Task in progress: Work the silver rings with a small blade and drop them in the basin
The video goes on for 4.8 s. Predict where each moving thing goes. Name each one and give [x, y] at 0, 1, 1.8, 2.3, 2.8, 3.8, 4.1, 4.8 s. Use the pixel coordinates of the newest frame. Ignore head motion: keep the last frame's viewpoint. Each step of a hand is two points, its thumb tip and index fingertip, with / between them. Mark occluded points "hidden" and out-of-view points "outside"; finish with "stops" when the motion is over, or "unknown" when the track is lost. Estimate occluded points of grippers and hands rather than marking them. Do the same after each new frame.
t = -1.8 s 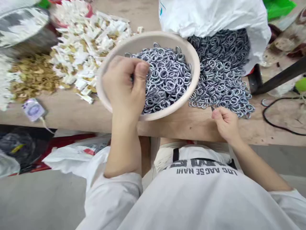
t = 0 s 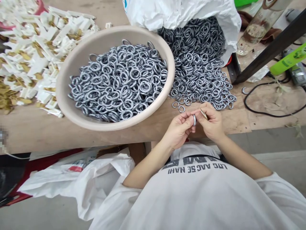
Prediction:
small blade with white handle: [204, 114] [202, 102] [199, 111] [193, 120] [188, 123] [184, 124] [189, 110] [195, 115]
bunch of silver rings: [194, 120] [198, 133] [190, 117] [188, 120] [183, 119] [180, 121] [180, 125] [184, 125]
left hand: [197, 116]/[196, 116] [197, 124]/[192, 134] [191, 114]/[192, 124] [188, 112]/[187, 126] [182, 113]/[181, 127] [180, 116]/[179, 129] [181, 121]/[183, 134] [182, 114]/[189, 124]
right hand: [196, 114]/[191, 114] [197, 106]/[201, 114] [189, 115]/[189, 114] [190, 124]/[197, 128] [184, 126]/[195, 131] [181, 127]/[192, 131] [187, 109]/[192, 117] [186, 114]/[187, 120]

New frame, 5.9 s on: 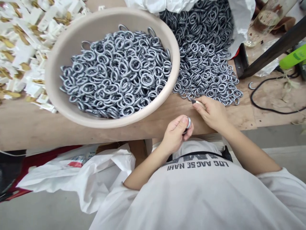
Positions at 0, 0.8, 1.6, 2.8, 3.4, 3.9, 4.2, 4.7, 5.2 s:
small blade with white handle: [197, 103] [202, 115] [194, 114] [203, 110] [194, 121] [190, 99] [192, 99] [208, 115] [198, 122]
bunch of silver rings: [188, 125] [194, 120] [190, 123] [195, 119] [189, 124] [181, 128] [173, 125] [196, 127] [193, 124]
left hand: [189, 117]/[189, 130] [193, 109]/[193, 122] [191, 112]/[190, 127] [194, 112]/[193, 122] [191, 108]/[190, 121] [183, 115]/[184, 127] [172, 110]/[178, 111] [200, 111]/[198, 123] [195, 109]/[193, 123]
right hand: [192, 104]/[195, 106] [191, 121]/[193, 115] [193, 115]/[202, 123] [197, 112]/[198, 116] [192, 126]/[199, 129] [186, 102]/[190, 99] [189, 101]/[190, 102] [198, 121]/[198, 115] [196, 126]/[204, 129]

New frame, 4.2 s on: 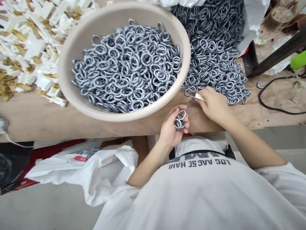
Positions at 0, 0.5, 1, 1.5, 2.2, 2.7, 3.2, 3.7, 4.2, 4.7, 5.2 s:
small blade with white handle: [198, 96] [216, 112] [205, 119] [205, 109] [203, 103] [214, 107] [213, 110] [217, 117] [213, 111] [204, 119] [200, 96]
bunch of silver rings: [180, 121] [203, 124] [201, 121] [203, 130] [188, 123] [205, 123] [202, 128] [204, 126] [201, 122] [199, 120] [193, 127]
left hand: [180, 106]/[186, 108] [209, 108]/[205, 120] [204, 105]/[200, 120] [205, 114]/[202, 128] [184, 104]/[194, 115] [212, 110]/[209, 122] [208, 119]/[204, 129] [207, 111]/[207, 121] [206, 110]/[202, 119] [201, 106]/[199, 118] [194, 112]/[192, 125]
right hand: [196, 98]/[197, 99] [206, 118]/[206, 112] [204, 123]/[211, 127] [206, 112]/[211, 120] [196, 105]/[197, 109] [208, 107]/[207, 113] [209, 113]/[203, 113] [206, 118]/[207, 116] [206, 112]/[205, 112] [200, 122]/[208, 125] [199, 97]/[204, 109]

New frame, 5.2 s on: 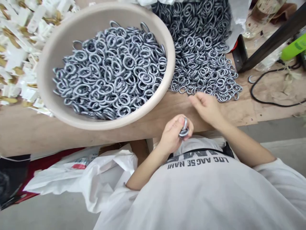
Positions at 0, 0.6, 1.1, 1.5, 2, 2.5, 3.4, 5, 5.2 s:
small blade with white handle: [190, 96] [207, 93] [205, 110] [195, 117] [193, 104] [178, 99] [199, 110] [198, 104] [205, 112]
bunch of silver rings: [184, 129] [180, 117] [193, 119] [189, 120] [190, 126] [169, 121] [191, 124] [180, 120] [190, 120]
left hand: [184, 114]/[184, 126] [179, 100]/[184, 109] [194, 105]/[194, 115] [189, 104]/[189, 116] [188, 113]/[189, 126] [165, 107]/[172, 112] [192, 110]/[194, 117] [183, 109]/[185, 113] [194, 111]/[195, 116]
right hand: [189, 98]/[196, 109] [198, 95]/[199, 97] [194, 111]/[194, 107] [190, 122]/[200, 124] [191, 106]/[201, 115] [181, 99]/[179, 97] [189, 116]/[189, 112] [188, 105]/[191, 110] [193, 114]/[195, 111]

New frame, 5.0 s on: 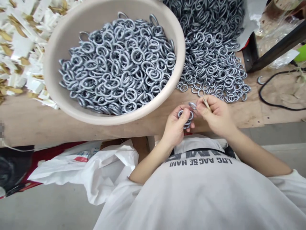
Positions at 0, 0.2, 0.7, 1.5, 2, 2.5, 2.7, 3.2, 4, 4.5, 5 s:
small blade with white handle: [206, 103] [213, 112] [205, 119] [195, 93] [211, 111] [198, 118] [197, 118] [206, 96] [200, 105] [207, 95] [214, 97]
bunch of silver rings: [186, 119] [196, 120] [195, 124] hidden hidden hidden hidden hidden hidden hidden hidden
bunch of silver rings: hidden hidden hidden hidden [199, 111] [194, 114] [194, 114] [188, 115] [193, 117] [200, 126] [190, 114]
left hand: [190, 107]/[191, 111] [201, 110]/[201, 115] [202, 114]/[198, 119] [142, 80]/[127, 65] [199, 107]/[198, 116] [194, 101]/[193, 117] [196, 105]/[194, 120] [187, 107]/[190, 106] [194, 107]/[192, 120] [198, 115]/[196, 127] [192, 106]/[194, 107]
right hand: [195, 104]/[197, 109] [201, 113]/[201, 110] [204, 124]/[211, 126] [196, 96]/[197, 91] [202, 111]/[201, 110] [195, 124]/[200, 123] [197, 117]/[203, 120] [199, 100]/[199, 101] [199, 111]/[197, 112] [204, 100]/[207, 104] [202, 98]/[205, 101]

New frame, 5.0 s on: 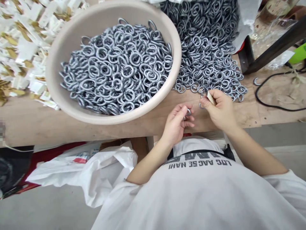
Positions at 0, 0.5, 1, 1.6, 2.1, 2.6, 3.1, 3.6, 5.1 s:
small blade with white handle: [210, 98] [202, 107] [198, 111] [203, 98] [206, 104] [198, 106] [192, 119] [194, 120] [203, 103]
bunch of silver rings: [187, 114] [187, 115] [188, 116] [195, 127] [190, 117] [191, 119] [188, 114] [190, 115] [190, 116]
left hand: [188, 107]/[191, 108] [198, 111]/[196, 120] [183, 105]/[188, 122] [191, 111]/[191, 130] [186, 103]/[194, 114] [189, 104]/[191, 119] [186, 102]/[187, 118] [188, 102]/[187, 119] [189, 104]/[191, 119]
right hand: [199, 99]/[202, 102] [195, 107]/[194, 113] [192, 116]/[194, 117] [203, 101]/[206, 109] [197, 105]/[198, 112] [193, 111]/[193, 110] [189, 123]/[196, 123] [190, 124]/[198, 125] [196, 110]/[197, 110]

